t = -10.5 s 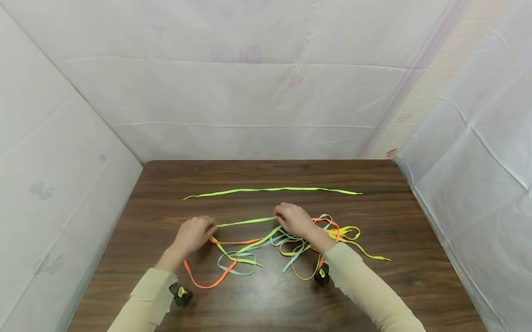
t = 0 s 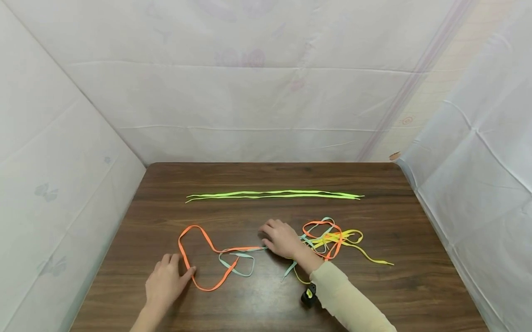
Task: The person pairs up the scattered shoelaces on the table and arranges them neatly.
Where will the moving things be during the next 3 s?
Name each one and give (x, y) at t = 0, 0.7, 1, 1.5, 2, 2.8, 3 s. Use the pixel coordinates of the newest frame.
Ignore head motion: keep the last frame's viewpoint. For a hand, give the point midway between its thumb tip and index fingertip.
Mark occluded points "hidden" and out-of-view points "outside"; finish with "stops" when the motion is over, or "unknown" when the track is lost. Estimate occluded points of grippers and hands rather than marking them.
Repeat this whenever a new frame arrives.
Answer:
orange shoelace: (180, 238) (180, 239) (182, 237) (183, 235) (188, 226) (203, 228) (210, 236)

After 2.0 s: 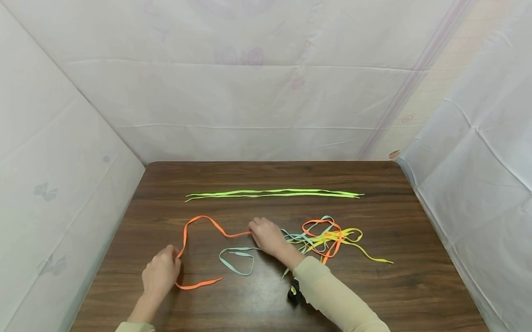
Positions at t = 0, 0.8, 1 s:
orange shoelace: (187, 225) (203, 227) (209, 235)
right hand: (243, 233) (269, 214) (276, 210)

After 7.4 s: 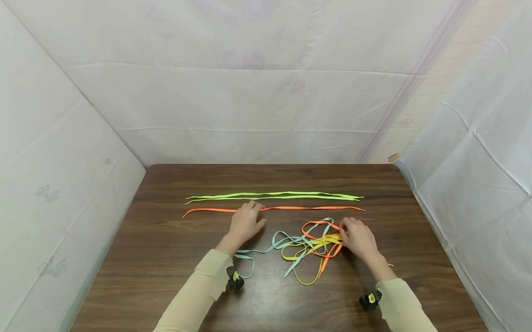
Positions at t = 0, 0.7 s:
left hand: (258, 215) (273, 222)

